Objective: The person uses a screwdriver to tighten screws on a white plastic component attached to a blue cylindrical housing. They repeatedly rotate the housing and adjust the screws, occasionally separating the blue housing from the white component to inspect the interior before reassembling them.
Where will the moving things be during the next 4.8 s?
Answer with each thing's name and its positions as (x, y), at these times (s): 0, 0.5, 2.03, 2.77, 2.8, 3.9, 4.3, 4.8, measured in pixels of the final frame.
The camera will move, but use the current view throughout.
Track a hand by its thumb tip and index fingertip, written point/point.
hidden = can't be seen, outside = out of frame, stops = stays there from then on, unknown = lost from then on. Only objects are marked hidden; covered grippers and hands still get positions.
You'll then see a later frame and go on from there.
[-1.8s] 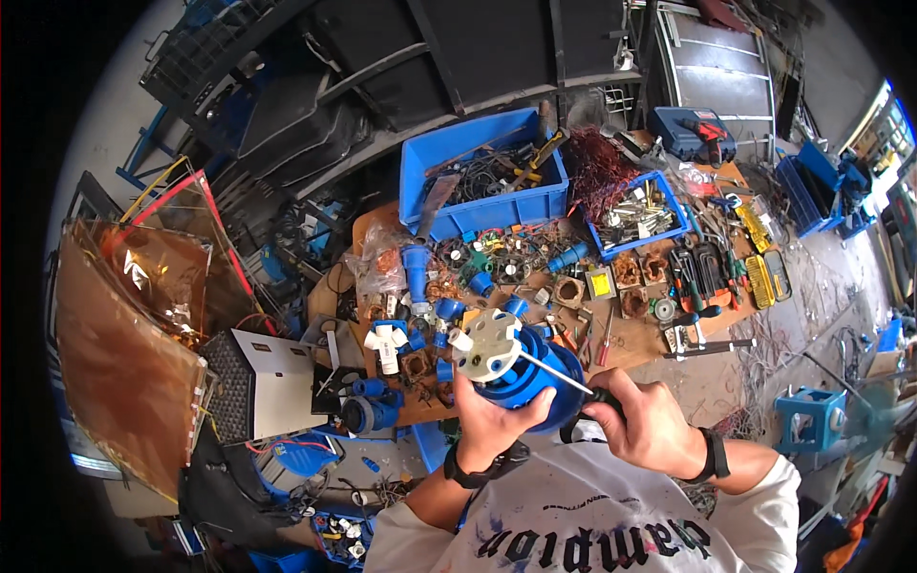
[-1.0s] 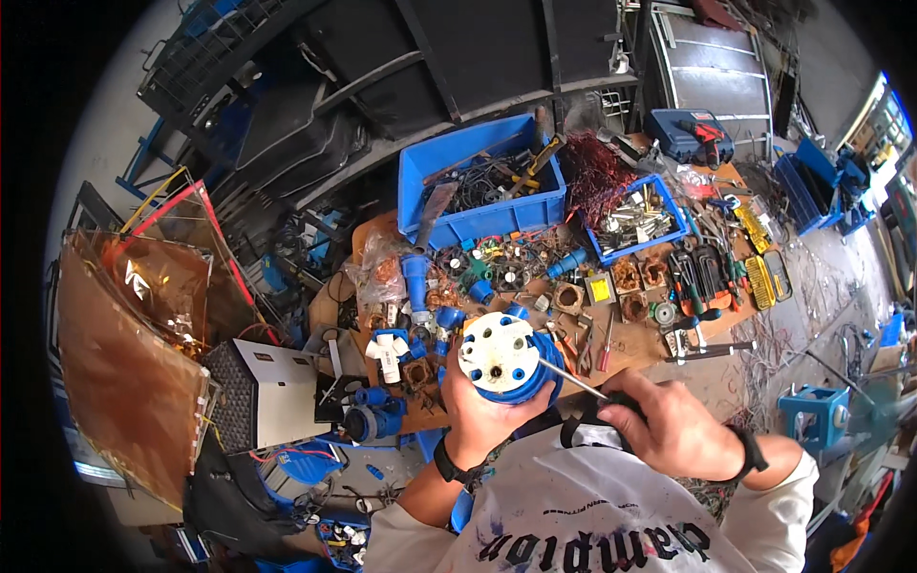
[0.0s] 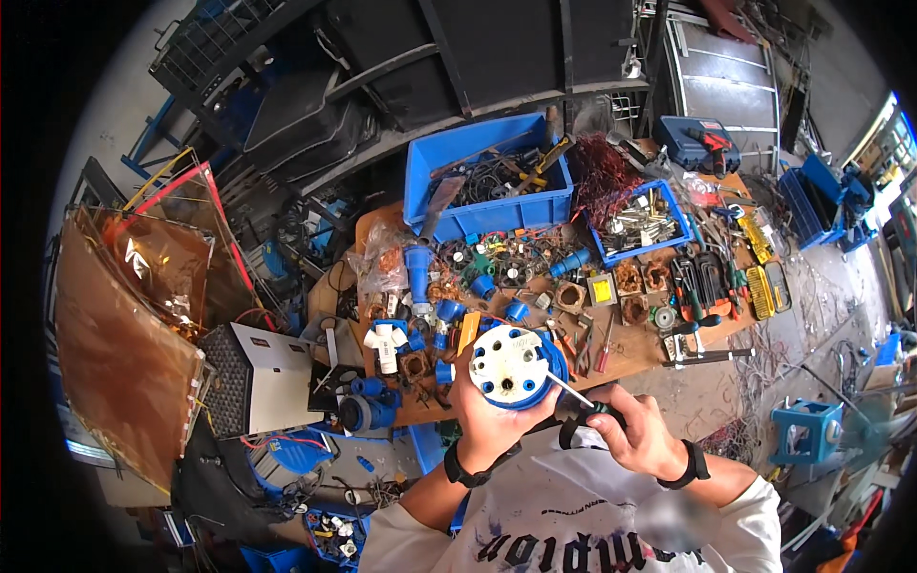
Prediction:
blue industrial socket with white end plate and hinged lid: (514, 368) (519, 368) (513, 397) (516, 402) (515, 402) (533, 402) (537, 392) (629, 370)
screwdriver with green and black handle: (589, 404) (582, 399) (625, 428) (614, 416) (614, 414) (639, 425) (690, 403) (701, 348)
left hand: (558, 387)/(500, 340) (555, 388)/(496, 338) (548, 424)/(496, 366) (545, 441)/(519, 359) (545, 442)/(519, 359) (552, 421)/(527, 377) (571, 425)/(535, 356) (648, 404)/(609, 313)
right hand: (587, 420)/(588, 404) (578, 412)/(578, 399) (629, 453)/(634, 424) (617, 440)/(620, 415) (617, 438)/(621, 413) (641, 452)/(640, 427) (685, 437)/(680, 417) (693, 400)/(671, 352)

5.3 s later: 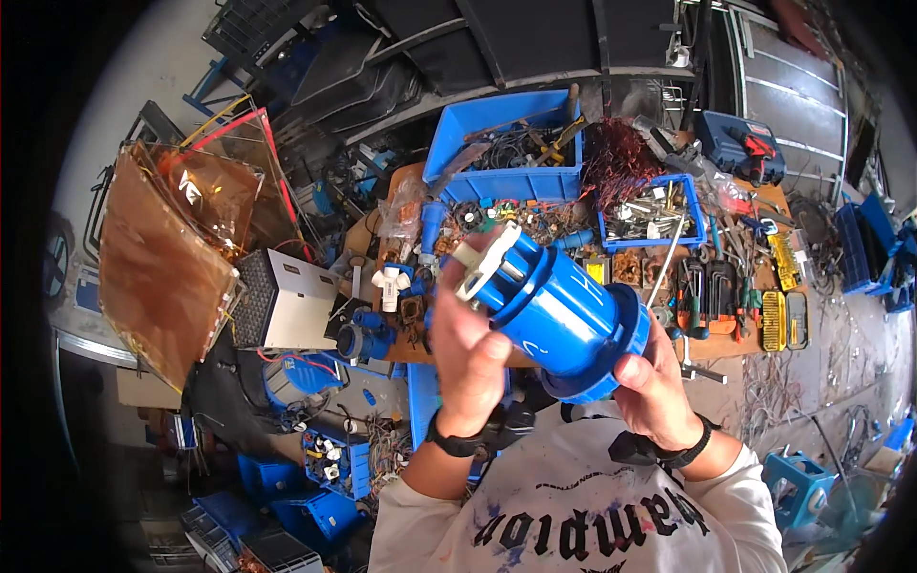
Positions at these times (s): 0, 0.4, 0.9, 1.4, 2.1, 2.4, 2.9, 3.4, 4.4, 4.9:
blue industrial socket with white end plate and hinged lid: (559, 315) (591, 318) (609, 324) (605, 334) (595, 343) (599, 339) (607, 333) (608, 326) stops
screwdriver with green and black handle: (651, 304) (683, 301) (700, 310) (698, 321) (686, 321) (684, 308) (687, 293) (682, 280) (643, 264) (633, 324)
left hand: (495, 337)/(476, 236) (535, 295)/(520, 237) (552, 290)/(532, 234) (546, 296)/(531, 242) (521, 318)/(511, 234) (507, 316)/(507, 217) (547, 333)/(539, 228) (627, 381)/(577, 248) (638, 381)/(586, 277) (638, 371)/(572, 263)
right hand: (624, 364)/(607, 291) (646, 381)/(640, 293) (666, 399)/(658, 295) (658, 414)/(655, 308) (670, 399)/(640, 310) (688, 376)/(633, 310) (693, 368)/(635, 308) (689, 354)/(630, 297) (681, 320)/(609, 291) (675, 299)/(597, 292)

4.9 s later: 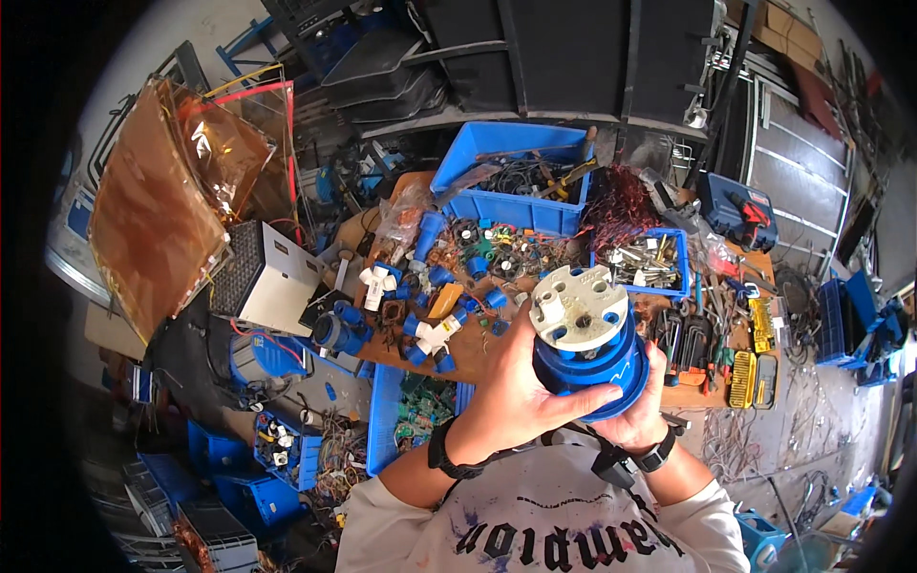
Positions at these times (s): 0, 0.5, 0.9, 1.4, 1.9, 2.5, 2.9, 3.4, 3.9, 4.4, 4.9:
blue industrial socket with white end plate and hinged lid: (587, 347) (575, 329) (568, 329) (567, 323) (540, 321) (539, 336) (540, 342) (542, 349) (534, 350) (539, 341) (547, 329)
screwdriver with green and black handle: (613, 354) (594, 406) (601, 405) (647, 329) (675, 348) (692, 368) (691, 373) (704, 378) (705, 388) (709, 375) (709, 350)
left hand: (615, 394)/(569, 288) (588, 352)/(555, 278) (545, 312)/(533, 289) (526, 297)/(544, 280) (465, 263)/(539, 270) (466, 282)/(547, 286) (474, 284)/(554, 288) (453, 295)/(537, 292) (448, 298)/(542, 294) (448, 288)/(539, 288) (468, 282)/(543, 279)
right hand: (654, 336)/(581, 322) (653, 325)/(584, 311) (649, 334)/(584, 318) (613, 364)/(612, 313) (609, 438)/(631, 335) (636, 463)/(646, 352) (632, 467)/(646, 361) (652, 475)/(657, 366) (649, 486)/(648, 368) (661, 474)/(648, 351) (675, 440)/(650, 327)

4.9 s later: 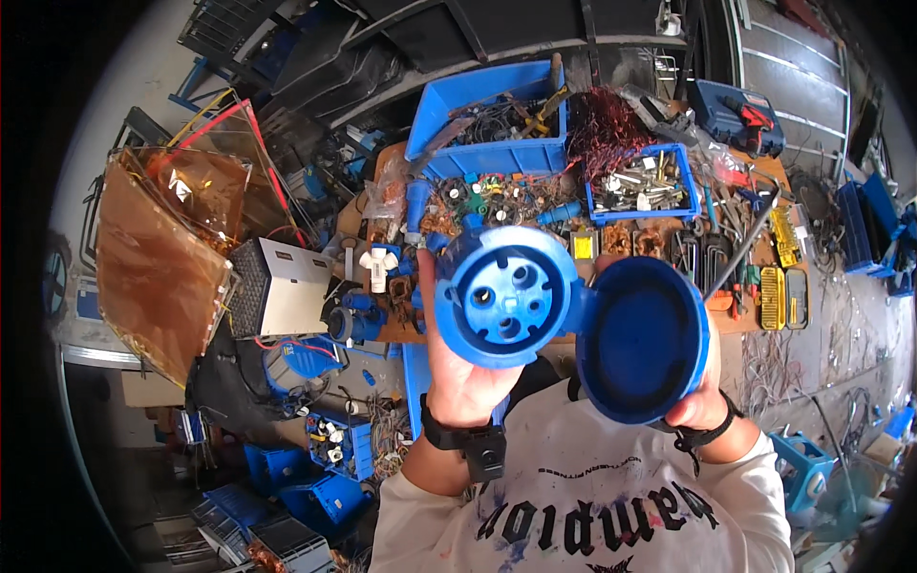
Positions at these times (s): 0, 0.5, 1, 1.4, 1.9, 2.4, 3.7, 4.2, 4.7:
blue industrial socket with white end plate and hinged lid: (506, 295) (508, 274) (504, 276) (501, 278) (505, 282) (523, 295) (468, 281) (424, 277) (394, 279)
screwdriver with green and black handle: (711, 292) (708, 272) (694, 278) (674, 281) (684, 292) (659, 304) (632, 290) (539, 293) (440, 313)
left hand: (420, 258)/(498, 235) (440, 255)/(496, 230) (404, 249)/(481, 220) (400, 263)/(478, 223) (403, 263)/(475, 229) (436, 279)/(496, 237) (518, 298)/(454, 247) (452, 293)/(403, 233) (414, 298)/(380, 237)
right hand: (672, 418)/(636, 268) (673, 390)/(636, 253) (654, 387)/(626, 247) (613, 382)/(634, 284) (620, 391)/(649, 301) (582, 391)/(624, 307) (604, 316)/(618, 300) (549, 319)/(537, 283) (453, 338)/(446, 304)

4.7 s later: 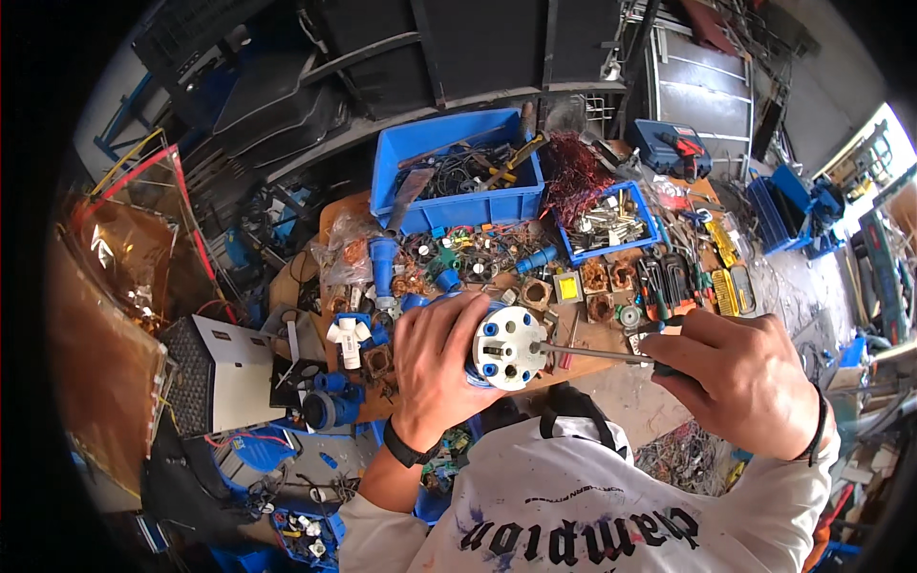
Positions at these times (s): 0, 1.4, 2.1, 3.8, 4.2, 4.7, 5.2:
blue industrial socket with white end plate and hinged lid: (496, 348) (490, 354) (484, 363) (475, 369) (471, 369) (458, 357) (456, 359)
screwdriver with green and black handle: (645, 361) (614, 390) (621, 399) (616, 392) (618, 401) (616, 394) (625, 385)
left hand: (510, 365)/(486, 300) (511, 379)/(499, 315) (499, 382)/(493, 327) (492, 394)/(496, 335) (491, 390)/(494, 334) (486, 383)/(494, 335) (485, 388)/(497, 342)
right hand: (665, 377)/(658, 350) (635, 417)/(637, 400) (667, 427)/(652, 395) (648, 416)/(636, 387) (625, 430)/(621, 397) (627, 415)/(620, 385) (646, 393)/(634, 376)

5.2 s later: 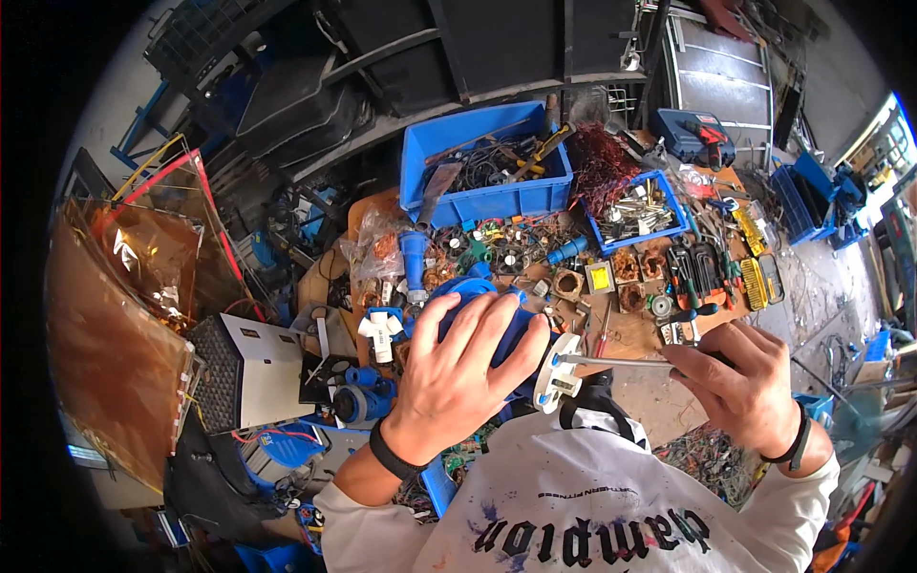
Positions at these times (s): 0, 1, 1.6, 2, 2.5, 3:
blue industrial socket with white end plate and hinged lid: (496, 341) (479, 358) (488, 362) (488, 364) (483, 349) (520, 359)
screwdriver with green and black handle: (665, 364) (682, 400) (651, 389) (621, 383) (638, 320) (632, 359)
left hand: (524, 372)/(537, 322) (511, 373)/(537, 347) (515, 381)/(545, 359) (512, 390)/(536, 370) (492, 378)/(493, 301) (521, 387)/(516, 293)
right hand: (684, 372)/(673, 354) (690, 421)/(697, 393) (688, 409)/(685, 377) (663, 391)/(657, 365) (659, 357)/(651, 304) (634, 389)/(631, 357)

